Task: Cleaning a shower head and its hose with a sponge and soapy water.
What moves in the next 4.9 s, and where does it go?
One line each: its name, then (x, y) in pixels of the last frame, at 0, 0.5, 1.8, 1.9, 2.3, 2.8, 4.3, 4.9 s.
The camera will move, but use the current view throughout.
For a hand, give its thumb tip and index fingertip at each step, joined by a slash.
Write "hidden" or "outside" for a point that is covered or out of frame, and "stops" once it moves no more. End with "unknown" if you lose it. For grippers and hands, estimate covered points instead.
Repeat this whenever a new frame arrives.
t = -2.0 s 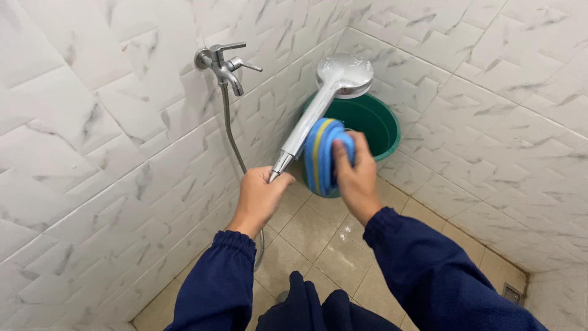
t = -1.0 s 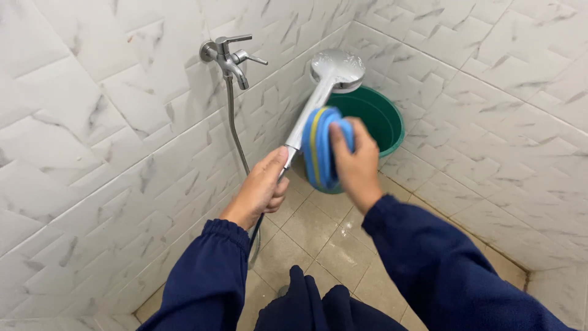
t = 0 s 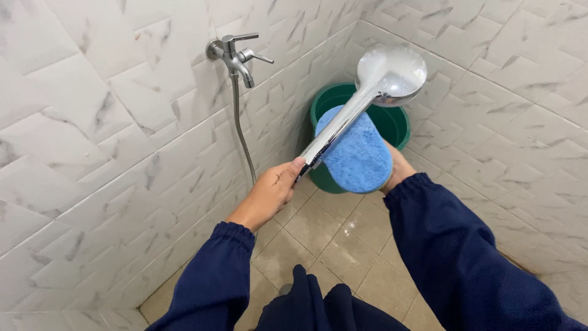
chrome handheld shower head with hose: (369, 94) (382, 115) (365, 97) (361, 93) (346, 106) (343, 106) (339, 205) (334, 211)
blue and yellow sponge scrubber: (356, 153) (344, 185) (345, 180) (359, 173) (364, 166) (361, 135) (360, 187) (337, 196)
left hand: (300, 159)/(298, 187) (305, 165)/(291, 194) (302, 159)/(298, 186) (302, 159)/(301, 186) (299, 151)/(308, 183) (295, 147)/(304, 161) (314, 216)/(288, 210) (309, 222)/(283, 215)
right hand: (351, 127)/(334, 131) (347, 157)/(334, 163) (356, 159)/(345, 169) (363, 151)/(352, 162) (369, 141)/(356, 151) (359, 133)/(379, 133) (336, 179)/(358, 177) (307, 182)/(332, 189)

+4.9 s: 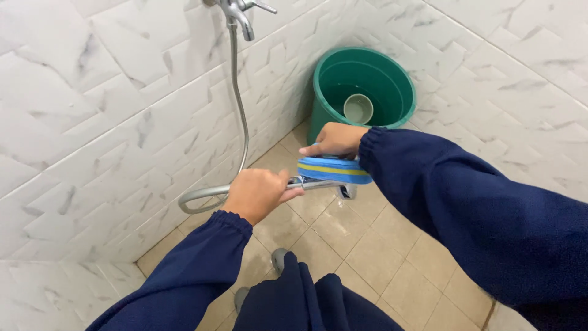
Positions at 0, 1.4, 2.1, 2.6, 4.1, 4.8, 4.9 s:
chrome handheld shower head with hose: (329, 185) (295, 156) (344, 181) (279, 178) (347, 78) (313, 72) (312, 72)
blue and yellow sponge scrubber: (334, 170) (331, 152) (334, 160) (311, 169) (322, 121) (312, 131) (313, 131)
left hand: (302, 194)/(276, 185) (286, 171)/(261, 173) (301, 195)/(270, 192) (293, 187)/(267, 188) (268, 127)/(273, 158) (290, 128)/(276, 152) (291, 132)/(278, 150)
right hand: (304, 153)/(329, 163) (310, 131)/(334, 134) (304, 161)/(329, 164) (285, 149)/(309, 155) (337, 102)/(314, 104) (320, 106)/(307, 117) (334, 103)/(332, 121)

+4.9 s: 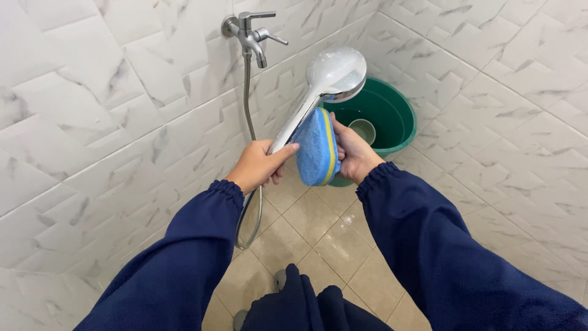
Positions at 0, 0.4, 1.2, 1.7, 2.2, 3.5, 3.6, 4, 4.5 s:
chrome handheld shower head with hose: (316, 93) (315, 115) (290, 118) (282, 107) (283, 113) (291, 124) (285, 123) (291, 138) (293, 167)
blue and yellow sponge scrubber: (317, 147) (347, 142) (326, 119) (315, 109) (327, 98) (337, 125) (333, 137) (342, 144) (358, 162)
left hand: (296, 147)/(283, 164) (304, 144)/(286, 160) (281, 141)/(286, 134) (278, 135)/(275, 142) (280, 141)/(278, 142) (286, 142)/(273, 147) (276, 140)/(267, 145) (278, 152)/(269, 155) (270, 176)/(267, 174)
right hand: (336, 121)/(335, 137) (357, 116)/(337, 119) (327, 98)/(341, 110) (296, 111)/(318, 113) (308, 94)/(329, 100) (347, 84)/(344, 106) (340, 96)/(340, 117) (343, 104)/(337, 126) (343, 123)/(339, 138)

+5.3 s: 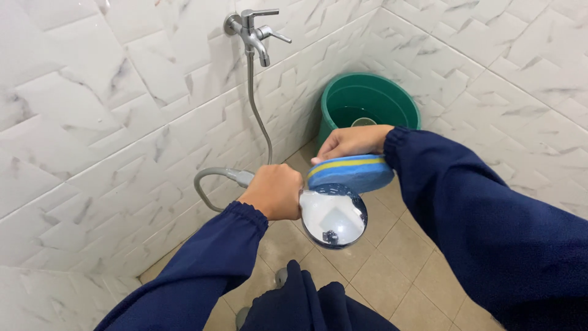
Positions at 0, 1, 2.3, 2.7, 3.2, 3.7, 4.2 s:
chrome handheld shower head with hose: (322, 211) (316, 209) (279, 138) (257, 112) (234, 102) (235, 97) (246, 105)
blue and yellow sponge scrubber: (350, 174) (351, 175) (329, 123) (294, 94) (265, 100) (269, 111) (287, 100)
left hand: (294, 206)/(289, 198) (293, 205)/(284, 197) (281, 153)/(273, 153) (276, 142)/(270, 139) (273, 120)/(267, 125) (265, 114)/(258, 123) (270, 133)/(259, 131)
right hand: (315, 160)/(326, 174) (316, 159)/(326, 175) (323, 83)/(333, 93) (290, 64)/(309, 57) (270, 66)/(273, 69) (268, 84)/(278, 76) (287, 59)/(288, 66)

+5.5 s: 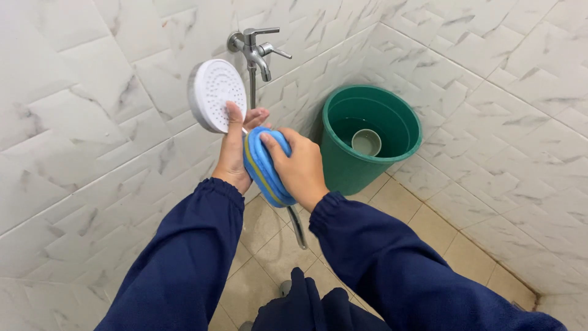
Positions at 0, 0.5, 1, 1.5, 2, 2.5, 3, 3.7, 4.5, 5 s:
chrome handheld shower head with hose: (224, 106) (205, 114) (154, 112) (144, 135) (136, 159) (152, 184) (157, 197) (85, 148) (96, 96) (79, 90)
blue and yellow sponge scrubber: (266, 166) (257, 168) (278, 193) (246, 183) (278, 181) (284, 166) (261, 165) (232, 182) (248, 175) (260, 189)
left hand: (227, 107)/(263, 113) (201, 112)/(245, 114) (134, 104)/(186, 123) (132, 134)/(183, 162) (157, 136)/(180, 170) (173, 162)/(194, 174) (182, 170)/(197, 177) (133, 129)/(143, 162) (152, 109)/(138, 141) (130, 94)/(119, 128)
right hand: (265, 138)/(273, 138) (253, 149)/(260, 140) (268, 179)/(274, 169) (244, 164)/(254, 153) (270, 164)/(280, 154) (280, 152)/(289, 143) (260, 157)/(269, 143) (225, 154)/(236, 146) (227, 153)/(228, 167) (228, 170)/(235, 186)

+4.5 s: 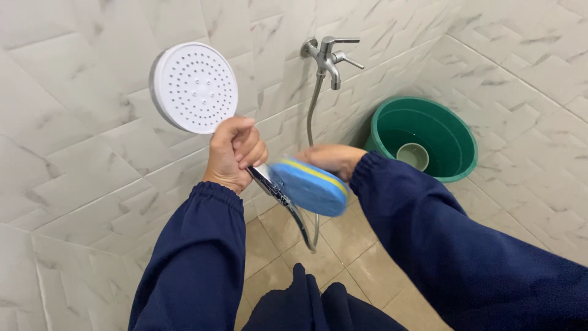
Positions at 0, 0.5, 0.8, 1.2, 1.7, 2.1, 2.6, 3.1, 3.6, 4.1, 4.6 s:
chrome handheld shower head with hose: (202, 101) (189, 95) (183, 111) (186, 121) (183, 86) (132, 8) outside outside outside outside outside
blue and yellow sponge scrubber: (309, 186) (321, 203) (302, 183) (312, 177) (306, 172) (274, 124) (234, 36) outside outside outside outside
left hand: (246, 118)/(228, 146) (230, 102)/(215, 132) (217, 113)/(222, 121) (228, 127)/(227, 135) (221, 100)/(216, 102) (185, 27)/(180, 34) outside outside outside outside outside
right hand: (293, 162)/(290, 175) (292, 179)/(295, 195) (293, 153)/(299, 162) (293, 180)/(305, 167) (302, 164)/(312, 153) (272, 107)/(282, 99) (226, 18)/(248, 18) outside outside outside outside

